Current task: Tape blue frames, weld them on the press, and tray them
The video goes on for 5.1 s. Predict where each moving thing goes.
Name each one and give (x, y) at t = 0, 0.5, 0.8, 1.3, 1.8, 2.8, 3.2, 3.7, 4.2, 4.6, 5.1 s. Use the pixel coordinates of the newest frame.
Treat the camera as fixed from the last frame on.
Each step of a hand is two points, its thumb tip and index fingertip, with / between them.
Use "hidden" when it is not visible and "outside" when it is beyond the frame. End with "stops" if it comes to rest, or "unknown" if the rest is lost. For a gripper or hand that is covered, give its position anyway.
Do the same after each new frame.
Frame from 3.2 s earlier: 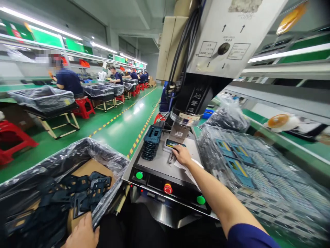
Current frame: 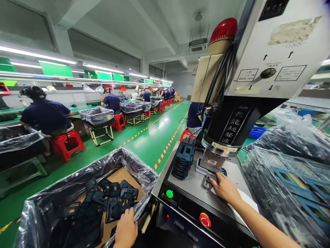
blue plastic frame: (212, 170) (212, 168) (211, 167) (209, 166) (210, 166) (211, 168) (194, 214) outside outside outside outside
left hand: (132, 223)/(133, 210) (132, 222)/(133, 210) (132, 223)/(132, 210) (132, 223)/(133, 209) (132, 224)/(133, 210) (132, 224)/(132, 209) (137, 220)/(135, 207) outside outside outside/(151, 240) outside/(156, 243)
right hand: (211, 177)/(214, 174) (209, 173)/(211, 173) (212, 172)/(213, 172) (210, 170)/(211, 172) (211, 170)/(212, 173) (211, 172)/(211, 176) (199, 223)/(195, 225) outside outside outside outside

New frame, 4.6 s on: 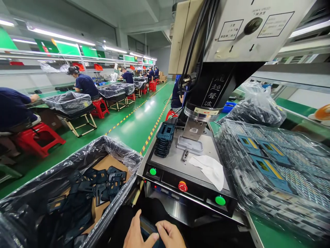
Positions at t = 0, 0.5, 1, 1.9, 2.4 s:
blue plastic frame: (150, 232) (152, 237) (154, 241) (150, 231) (149, 229)
left hand: (149, 234)/(139, 211) (143, 218)/(143, 212) (145, 219)/(144, 213) (138, 211)/(139, 212) (137, 210)/(137, 211)
right hand: (156, 222)/(154, 233) (158, 220)/(154, 232) (159, 212)/(155, 226) (158, 214)/(158, 213) (160, 227)/(160, 211)

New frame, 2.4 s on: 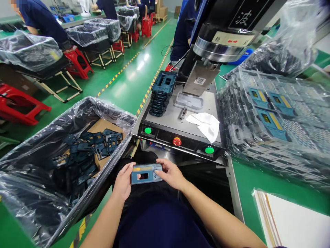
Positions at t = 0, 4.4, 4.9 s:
blue plastic frame: (146, 174) (303, 132) (303, 132)
blue plastic frame: (164, 81) (164, 83) (141, 118)
yellow tape strip: hidden (165, 94) (158, 143)
right hand: (156, 172)/(156, 161) (163, 96)/(166, 95) (153, 140)/(152, 131)

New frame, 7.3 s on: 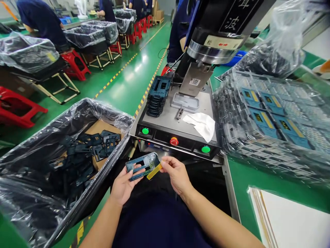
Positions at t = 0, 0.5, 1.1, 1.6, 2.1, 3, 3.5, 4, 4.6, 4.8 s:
blue plastic frame: (143, 165) (145, 164) (147, 166) (145, 167) (151, 164) (188, 99) stops
yellow tape strip: (154, 172) (145, 171) (147, 173) (146, 172) (149, 169) (186, 101) (184, 101) (183, 101) (183, 102) (185, 101)
left hand: (134, 169)/(136, 163) (135, 168)/(138, 162) (143, 173)/(141, 164) (141, 173)/(139, 164) (139, 171)/(139, 163) (114, 167)/(106, 162) stops
right hand: (161, 161)/(162, 159) (154, 167)/(155, 167) (152, 169)/(152, 170) (161, 167)/(161, 155) (161, 175)/(154, 155) (192, 106)/(195, 98) (190, 106)/(191, 100) (187, 102)/(187, 98) (186, 101)/(189, 100) (186, 107)/(190, 101)

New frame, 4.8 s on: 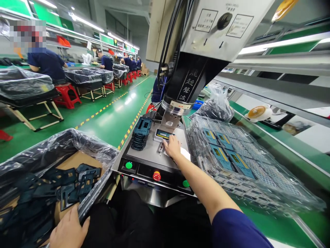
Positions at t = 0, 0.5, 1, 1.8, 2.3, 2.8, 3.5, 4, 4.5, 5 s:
blue plastic frame: (164, 135) (165, 136) (165, 136) (165, 136) (164, 137) (164, 134) (164, 134) (164, 134) (145, 184) (124, 233)
yellow tape strip: (163, 137) (165, 137) (165, 137) hidden hidden (162, 136) (162, 136) (162, 136) (148, 168) (122, 224)
left hand: (84, 215)/(77, 206) (126, 189)/(123, 175) (132, 185)/(130, 170) (89, 205)/(84, 197) (89, 206)/(84, 197) (89, 206)/(84, 197) (88, 206)/(84, 197) (89, 206)/(84, 198) (110, 206)/(104, 191) (116, 218)/(116, 218)
right hand: (165, 141)/(167, 137) (178, 183)/(179, 191) (179, 181)/(180, 189) (158, 136)/(158, 144) (168, 142)/(169, 142) (168, 138)/(169, 138) (166, 138)/(166, 139) (165, 139)/(165, 140) (153, 188)/(153, 191) (129, 222)/(128, 218)

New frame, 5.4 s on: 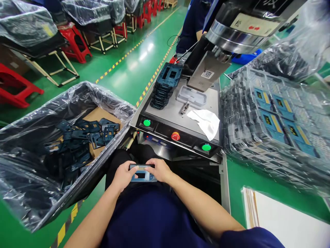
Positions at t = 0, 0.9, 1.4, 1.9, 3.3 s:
left hand: (138, 166)/(137, 165) (136, 161)/(133, 154) (132, 157)/(134, 156) (133, 155)/(135, 156) (139, 163)/(136, 158)
right hand: (146, 168)/(145, 166) (146, 161)/(145, 162) (148, 160)/(147, 162) (149, 159)/(148, 161) (147, 166)/(147, 162)

